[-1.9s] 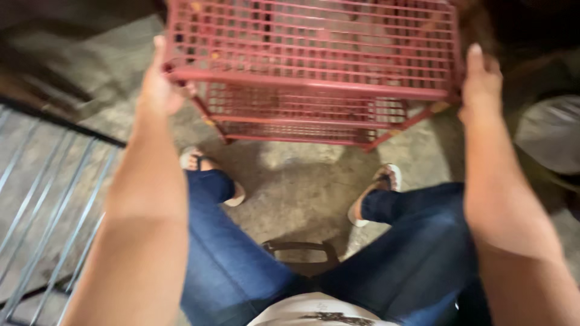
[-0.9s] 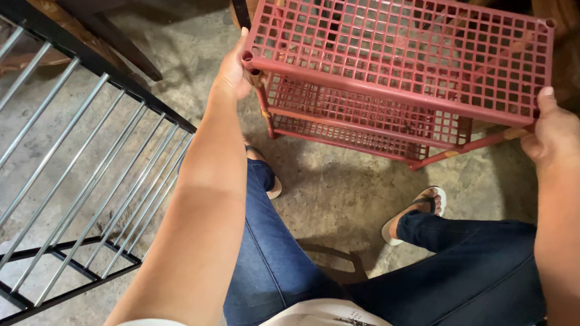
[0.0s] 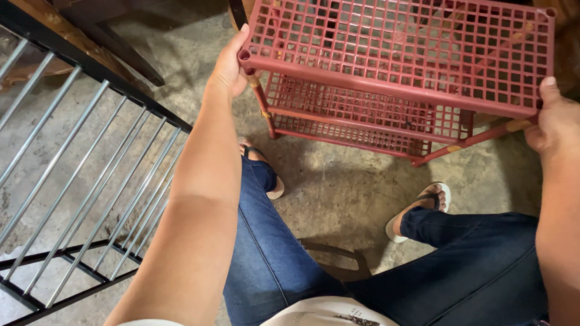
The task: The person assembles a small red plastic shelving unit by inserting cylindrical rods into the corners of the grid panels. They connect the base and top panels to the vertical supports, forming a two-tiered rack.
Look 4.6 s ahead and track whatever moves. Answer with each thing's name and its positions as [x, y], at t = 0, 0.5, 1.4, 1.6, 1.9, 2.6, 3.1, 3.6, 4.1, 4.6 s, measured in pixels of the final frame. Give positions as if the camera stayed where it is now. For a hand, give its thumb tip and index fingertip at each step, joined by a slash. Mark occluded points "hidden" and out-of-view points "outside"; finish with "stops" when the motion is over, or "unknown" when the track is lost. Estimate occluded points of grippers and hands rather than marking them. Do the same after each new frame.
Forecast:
red plastic shelving rack: [385, 71] [385, 69] [380, 66] [380, 62] [376, 61] [379, 60] [376, 60] [386, 66] [396, 66] [389, 66]
left hand: [243, 27]/[258, 35] [244, 30]/[256, 38] [230, 17]/[248, 34] outside outside outside outside outside outside [252, 29]/[243, 60]
right hand: [551, 78]/[529, 85] [548, 80]/[528, 84] [537, 83]/[514, 89] [536, 85]/[513, 93] [525, 88]/[506, 95] [523, 90]/[508, 86] [521, 88]/[506, 86] [532, 103]/[520, 103] [535, 97]/[519, 100] [534, 82]/[512, 86]

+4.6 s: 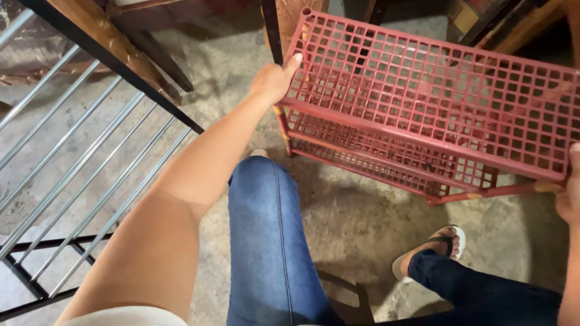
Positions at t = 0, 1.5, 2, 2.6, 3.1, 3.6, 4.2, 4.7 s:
red plastic shelving rack: [426, 109] [412, 82] [419, 72] [429, 66] [396, 65] [364, 48] [314, 54] [323, 66]
left hand: [298, 55]/[282, 81] [292, 56]/[278, 67] [292, 63]/[273, 79] [299, 63]/[284, 77] [306, 66]/[303, 73] [307, 67]/[299, 80] [297, 66]/[304, 71] [300, 72]/[300, 74]
right hand: [576, 147]/[552, 147] [576, 88]/outside outside outside outside/[513, 12] outside outside [252, 41]/[268, 71]

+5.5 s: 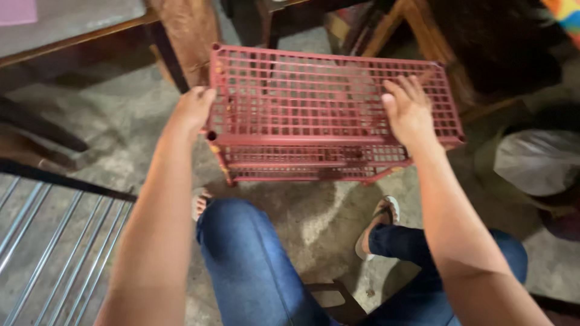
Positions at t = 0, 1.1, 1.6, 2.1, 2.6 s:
red plastic shelving rack: [326, 109] [371, 114] stops
left hand: [211, 92]/[214, 95] [279, 87]/[264, 66] [333, 123]/[325, 104] [366, 140]/[358, 134] [366, 134]/[356, 132]
right hand: [386, 96]/[388, 82] [418, 98]/[427, 88] [359, 151]/[366, 132] outside outside

